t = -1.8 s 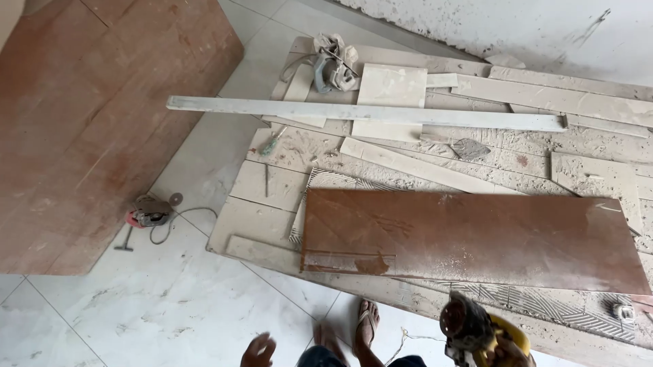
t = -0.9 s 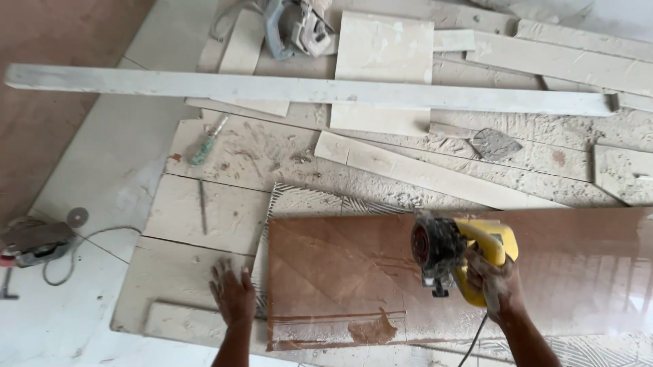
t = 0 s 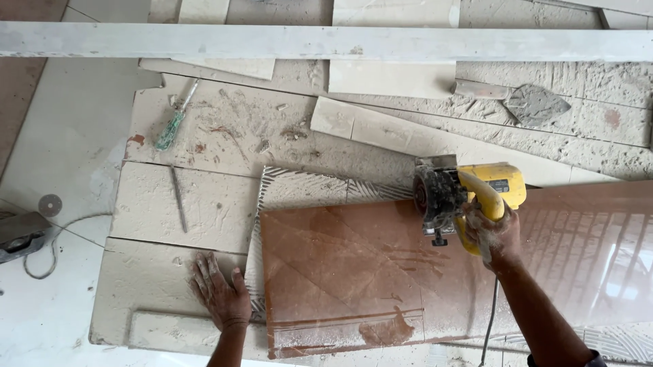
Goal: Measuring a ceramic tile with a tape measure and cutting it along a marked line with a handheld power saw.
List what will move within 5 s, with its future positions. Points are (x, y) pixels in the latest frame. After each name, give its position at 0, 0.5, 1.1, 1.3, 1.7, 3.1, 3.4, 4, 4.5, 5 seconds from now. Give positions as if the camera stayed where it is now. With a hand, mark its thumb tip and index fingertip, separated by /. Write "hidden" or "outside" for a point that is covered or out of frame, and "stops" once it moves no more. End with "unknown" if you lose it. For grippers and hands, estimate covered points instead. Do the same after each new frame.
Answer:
yellow handheld power saw: (466, 198) (463, 193) (464, 193) (464, 193) (463, 194) (458, 203) stops

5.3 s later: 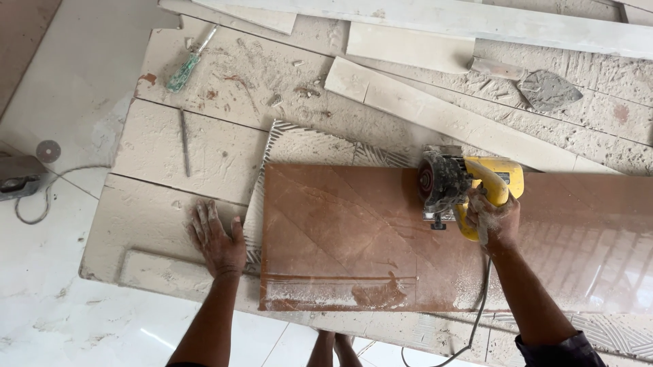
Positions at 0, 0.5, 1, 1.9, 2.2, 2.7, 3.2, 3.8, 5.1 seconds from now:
yellow handheld power saw: (468, 186) (470, 189) (471, 185) (467, 185) (466, 187) (466, 188) (463, 187) (462, 188) (461, 197)
left hand: (236, 217)/(208, 201) (236, 223)/(220, 203) (267, 305)/(248, 236) (271, 302)/(252, 235) (270, 304)/(253, 234) (271, 299)/(252, 231) (271, 299)/(252, 231) (274, 296)/(253, 230) (273, 294)/(253, 227)

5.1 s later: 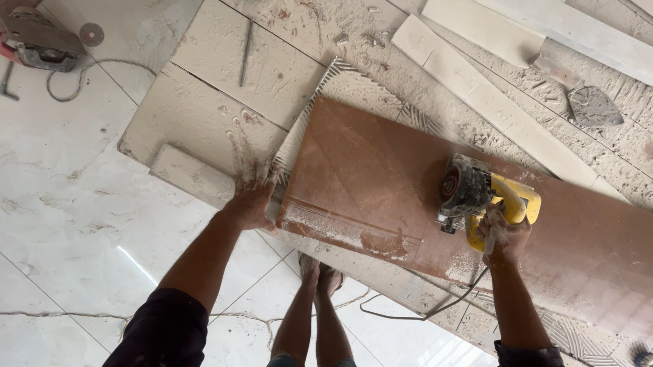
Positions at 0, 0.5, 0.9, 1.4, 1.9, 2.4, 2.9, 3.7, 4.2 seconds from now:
yellow handheld power saw: (486, 198) (481, 200) (484, 204) (482, 205) (482, 207) (482, 208) (483, 210) (481, 215) (478, 219)
left hand: (275, 232)/(275, 164) (274, 230)/(275, 163) (274, 227)/(277, 159) (274, 227)/(275, 160) (271, 225)/(273, 165) (274, 222)/(276, 155) (274, 220)/(277, 157) (275, 221)/(276, 161) (277, 220)/(279, 152)
right hand: (488, 205)/(495, 204) (484, 207)/(491, 206) (485, 208)/(493, 207) (484, 211)/(491, 209) (483, 215)/(489, 215) (483, 217)/(491, 215) (484, 218)/(493, 216) (483, 222)/(489, 222) (480, 226)/(487, 226)

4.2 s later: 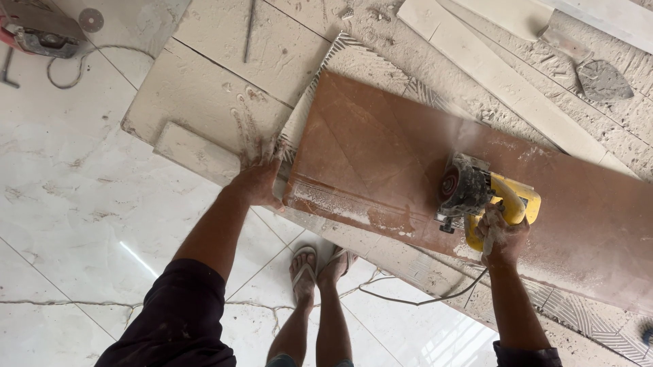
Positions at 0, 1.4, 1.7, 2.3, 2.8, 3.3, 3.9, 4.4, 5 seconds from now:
yellow handheld power saw: (486, 199) (485, 204) (485, 205) (484, 211) (484, 214) stops
left hand: (281, 211)/(279, 142) (283, 208)/(283, 143) (284, 208)/(284, 141) (283, 207)/(281, 152) (284, 205)/(281, 153) (287, 203)/(286, 136) stops
right hand: (488, 206)/(494, 205) (488, 212)/(494, 212) (487, 214)/(494, 212) (485, 217)/(491, 217) (484, 220)/(490, 223) (485, 223)/(490, 223) (485, 223)/(491, 223) (484, 225)/(488, 225) (483, 225)/(486, 224)

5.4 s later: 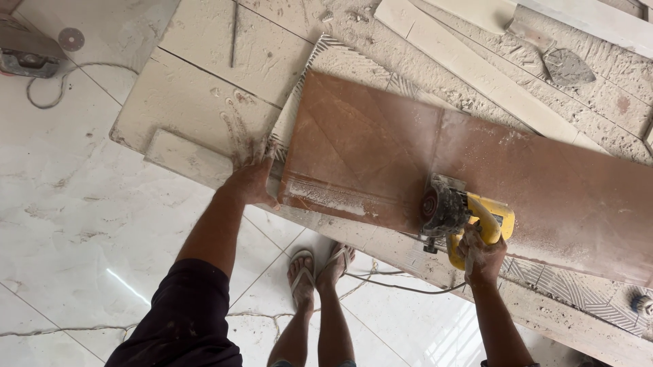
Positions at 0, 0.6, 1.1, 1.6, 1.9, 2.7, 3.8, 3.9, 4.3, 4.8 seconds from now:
yellow handheld power saw: (464, 218) (463, 220) (465, 221) (465, 221) (465, 221) (465, 223) (475, 247) (476, 249) (477, 254) (462, 257)
left hand: (275, 209)/(268, 158) (277, 209)/(272, 141) (276, 205)/(271, 154) (277, 203)/(271, 149) (277, 200)/(270, 148) (277, 199)/(271, 148) (281, 192)/(278, 130) (280, 190)/(276, 132) (275, 192)/(273, 134) (273, 194)/(251, 160)
right hand: (467, 225)/(471, 227) (465, 229)/(471, 229) (467, 228)/(472, 230) (467, 230)/(472, 232) (467, 229)/(472, 230) (468, 233)/(472, 234) (482, 255)/(485, 256) (485, 256)/(487, 258) (492, 255)/(492, 259) (484, 252)/(481, 254)

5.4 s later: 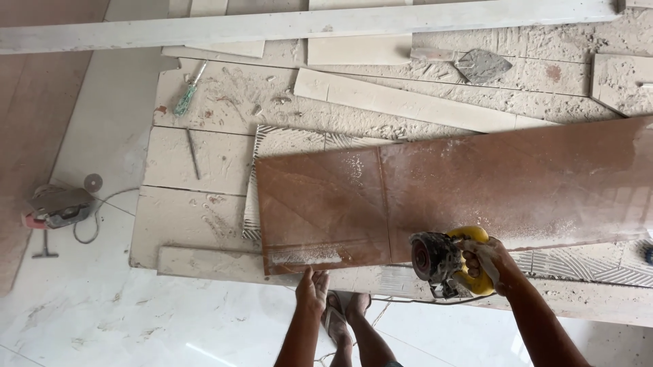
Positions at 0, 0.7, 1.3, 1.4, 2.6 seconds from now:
yellow handheld power saw: (451, 261) (459, 252) (457, 251) (454, 252) (452, 240)
square brown tile piece: (322, 210) (324, 205) (322, 205) (322, 205) (305, 214)
left hand: (308, 268)/(315, 267) (307, 265)/(310, 266) (307, 206)/(288, 194) (306, 196)/(286, 177) (253, 211)/(230, 202)
right hand: (462, 244)/(464, 252) (469, 235)/(471, 242) (467, 233)/(470, 241) (467, 234)/(469, 243) (470, 227)/(468, 233)

